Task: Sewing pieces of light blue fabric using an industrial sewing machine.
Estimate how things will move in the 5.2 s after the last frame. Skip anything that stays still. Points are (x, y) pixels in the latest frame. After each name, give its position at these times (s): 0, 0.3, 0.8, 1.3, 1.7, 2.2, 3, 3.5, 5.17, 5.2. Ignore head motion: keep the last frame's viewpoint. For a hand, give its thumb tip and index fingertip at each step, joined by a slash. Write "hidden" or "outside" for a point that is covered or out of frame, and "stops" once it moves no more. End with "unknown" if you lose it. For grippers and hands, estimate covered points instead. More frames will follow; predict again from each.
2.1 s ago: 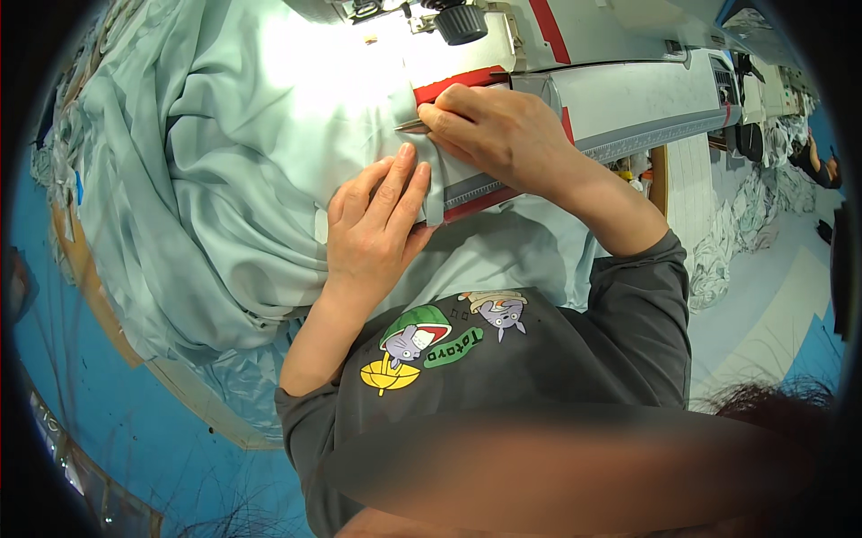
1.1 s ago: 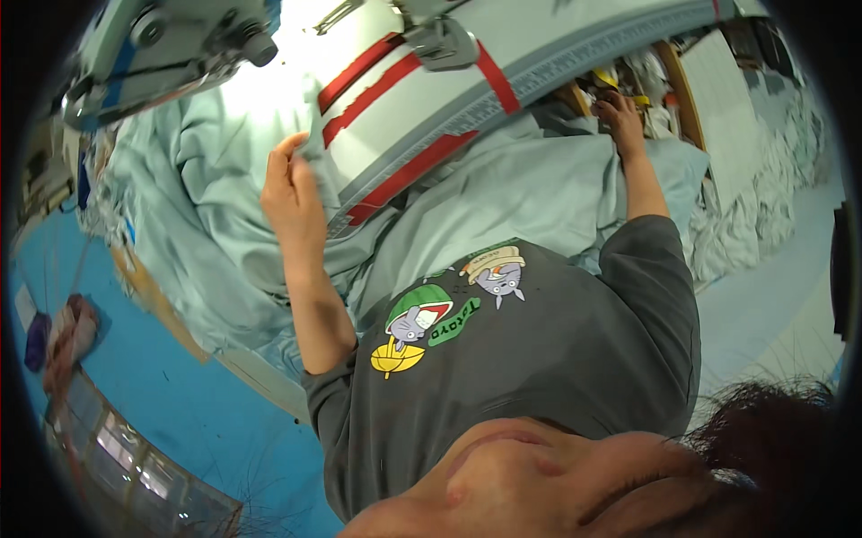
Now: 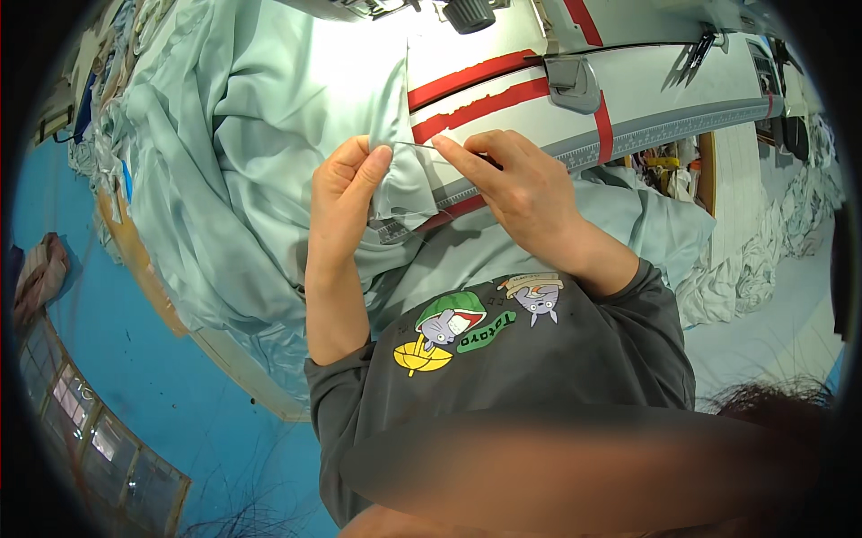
dark-handled sewing awl: (451, 151) (448, 150) (453, 146) (446, 139) (410, 127) (423, 116) (507, 110) (432, 192) (498, 150) (500, 151)
light blue fabric piece: (256, 155) (249, 155) (254, 155) (250, 151) (247, 152) (240, 148) (240, 152) (245, 154) (253, 156) (254, 156)
left hand: (383, 144)/(398, 148) (380, 146)/(395, 148) (384, 145)/(399, 147) (390, 128)/(405, 147) (389, 118)/(404, 139) (398, 109)/(412, 128) (398, 109)/(403, 133) (405, 139)/(411, 149) (402, 143)/(402, 130) (402, 144)/(403, 130)
right hand: (486, 167)/(442, 135) (484, 171)/(439, 136) (488, 167)/(444, 131) (477, 161)/(436, 125) (437, 135)/(426, 118) (435, 126)/(419, 116) (503, 137)/(502, 139) (430, 198)/(431, 187) (468, 180)/(478, 166) (468, 182)/(477, 166)

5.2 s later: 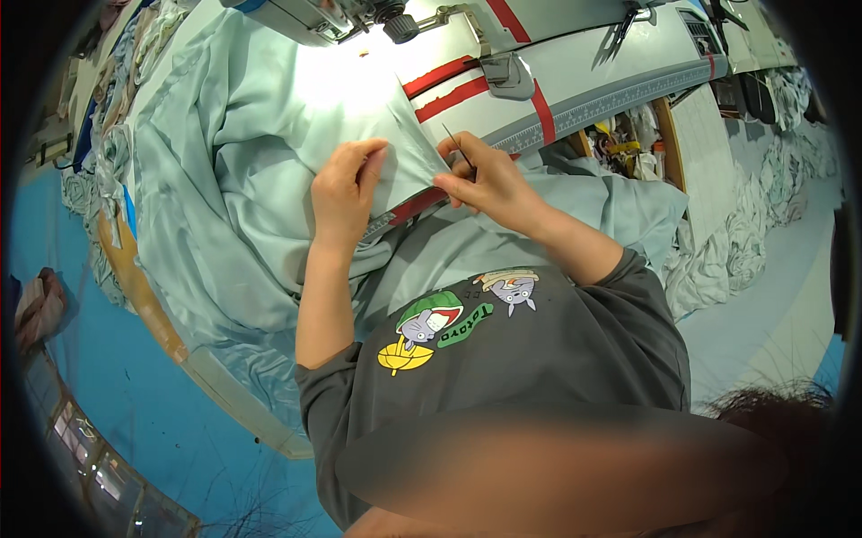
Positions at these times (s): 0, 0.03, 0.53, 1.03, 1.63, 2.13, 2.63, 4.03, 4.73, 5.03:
dark-handled sewing awl: (461, 149) (462, 150) (452, 163) (487, 124) (469, 114) (480, 94) (459, 153) (475, 146) (448, 176) (501, 128)
left hand: (379, 153)/(379, 142) (380, 154)/(380, 141) (399, 160)/(408, 144) (436, 156)/(426, 159) (461, 208)/(475, 216) (427, 147)/(455, 139) (427, 124)/(446, 126) (449, 143)/(459, 139) (436, 162)/(460, 154) (445, 142)/(466, 143)
right hand: (438, 177)/(445, 165) (438, 179)/(445, 165) (447, 163)/(451, 152) (451, 135)/(461, 129) (433, 129)/(448, 117) (457, 105)/(473, 97) (454, 143)/(455, 130) (483, 148)/(479, 133) (453, 170)/(460, 158) (480, 132)/(464, 120)

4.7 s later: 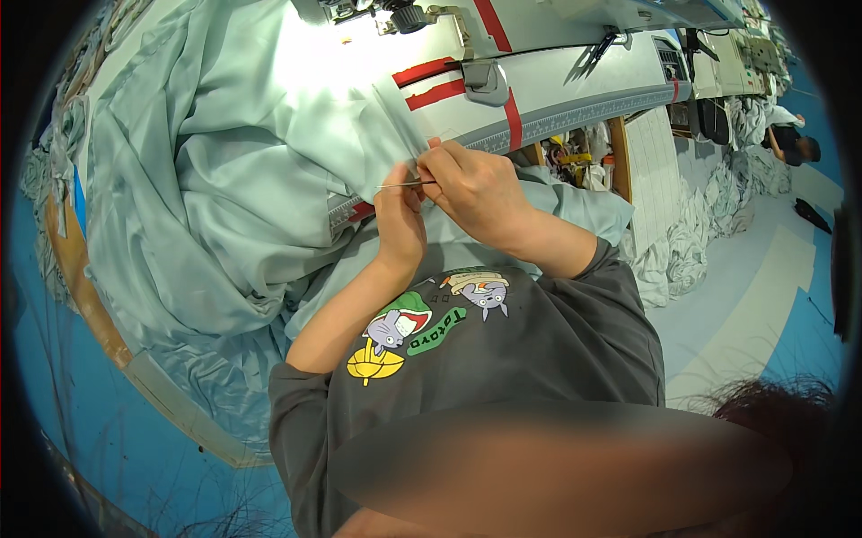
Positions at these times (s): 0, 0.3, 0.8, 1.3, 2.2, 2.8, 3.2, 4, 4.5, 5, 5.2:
dark-handled sewing awl: (420, 183) (478, 140) (566, 139) (615, 143) hidden hidden hidden hidden hidden hidden hidden
light blue fabric piece: (236, 164) (238, 162) (240, 153) (233, 146) (219, 133) (227, 129) (227, 137) (228, 146) (231, 142) stops
left hand: (408, 169)/(430, 161) (420, 149)/(437, 151) (423, 180)/(420, 193) (394, 147)/(386, 81) (386, 141)/(379, 74) (388, 136)/(386, 68) (386, 123)/(383, 58) (417, 155)/(453, 148) (396, 105)/(419, 112) (411, 96)/(432, 107) (414, 102)/(431, 115)
right hand: (425, 177)/(434, 166) (456, 141)/(442, 129) (436, 145)/(416, 137) (651, 119)/(633, 109) (405, 81)/(377, 64) (415, 81)/(389, 66) (418, 120)/(436, 107) (424, 112)/(432, 107) (435, 116)/(438, 110) (435, 113)/(437, 101) (432, 122)/(428, 109)

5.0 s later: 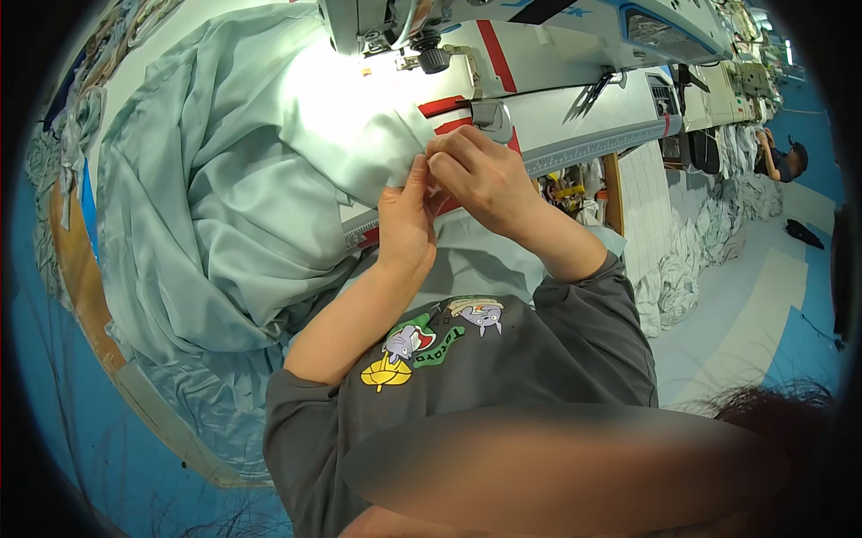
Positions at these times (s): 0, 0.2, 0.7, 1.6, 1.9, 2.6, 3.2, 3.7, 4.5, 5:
light blue fabric piece: (242, 186) (241, 184) (243, 177) (228, 165) (215, 152) (234, 115) (235, 111) (239, 106) stops
left hand: (418, 155)/(438, 166) (420, 159)/(436, 173) (414, 164)/(436, 172) (318, 87)/(309, 66) (315, 72)/(313, 46) (359, 116)/(377, 87) (346, 115)/(372, 91) (357, 122)/(377, 102) (361, 116)/(384, 89) (361, 119)/(384, 91)
right hand: (441, 174)/(443, 165) (438, 183)/(434, 171) (436, 187)/(431, 171) (428, 162)/(410, 153) (414, 142)/(400, 137) (412, 119)/(395, 106) (405, 111)/(398, 96) (394, 90)/(409, 82) (405, 120)/(403, 103) (413, 123)/(403, 108)

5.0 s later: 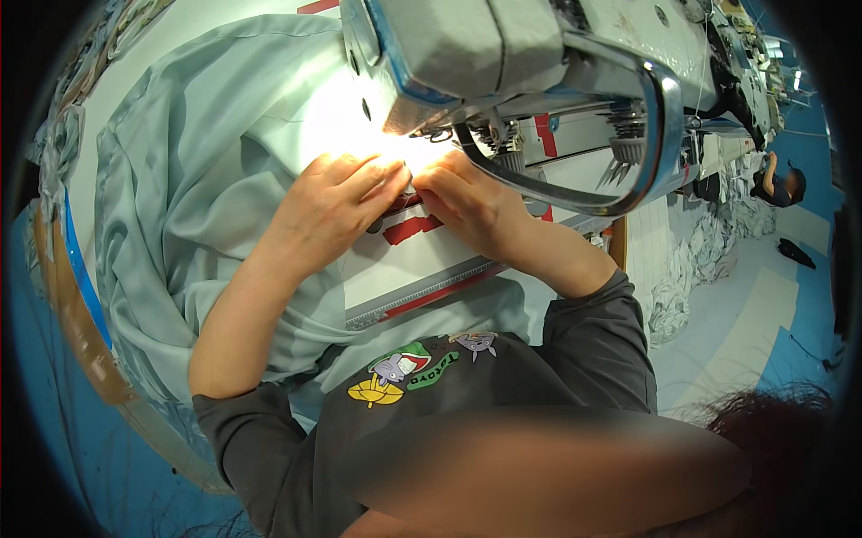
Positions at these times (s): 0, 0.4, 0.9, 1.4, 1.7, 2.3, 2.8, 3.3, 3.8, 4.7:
light blue fabric piece: (222, 182) (224, 180) (226, 182) (226, 181) (223, 179) (218, 176) (219, 216) (240, 316) (497, 448) (427, 256)
left hand: (374, 202)/(404, 168) (385, 206)/(402, 180) (381, 204)/(404, 174) (382, 203)/(402, 171) (373, 196)/(398, 161) (370, 164)/(381, 146) (131, 182)/(78, 195) (131, 341)/(119, 333) (206, 490)/(176, 446) (272, 296)/(253, 277)
right hand: (434, 198)/(424, 185) (430, 194)/(426, 181) (440, 194)/(420, 173) (443, 203)/(411, 179) (433, 199)/(407, 169) (433, 180)/(420, 156) (450, 159)/(444, 152) (299, 203)/(296, 172) (655, 362)/(699, 313) (681, 232)/(685, 214)

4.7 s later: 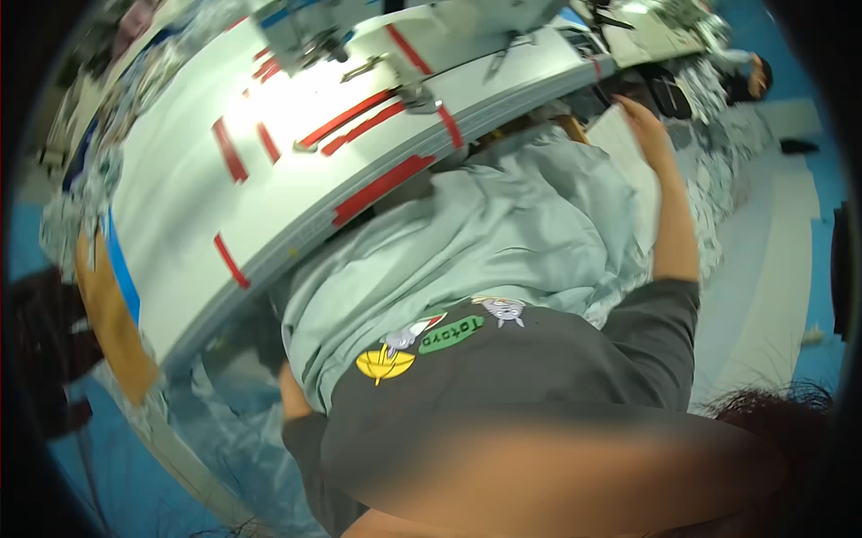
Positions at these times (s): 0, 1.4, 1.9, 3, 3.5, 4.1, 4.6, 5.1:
light blue fabric piece: hidden (271, 370) (257, 418) (278, 422) (251, 273) (229, 278) (280, 227) (289, 254)
left hand: (290, 294)/(273, 277) (272, 331)/(270, 329) (261, 382)/(256, 384) outside (227, 213)/(168, 180) (171, 269)/(143, 276) (223, 228)/(197, 210) (293, 372)/(271, 345)
right hand: (640, 122)/(635, 104) (556, 52)/(555, 40) (282, 379)/(257, 373) (447, 30)/(434, 1) (565, 209)/(563, 189) (381, 234)/(351, 216) (251, 126)/(244, 118) (351, 112)/(349, 106)

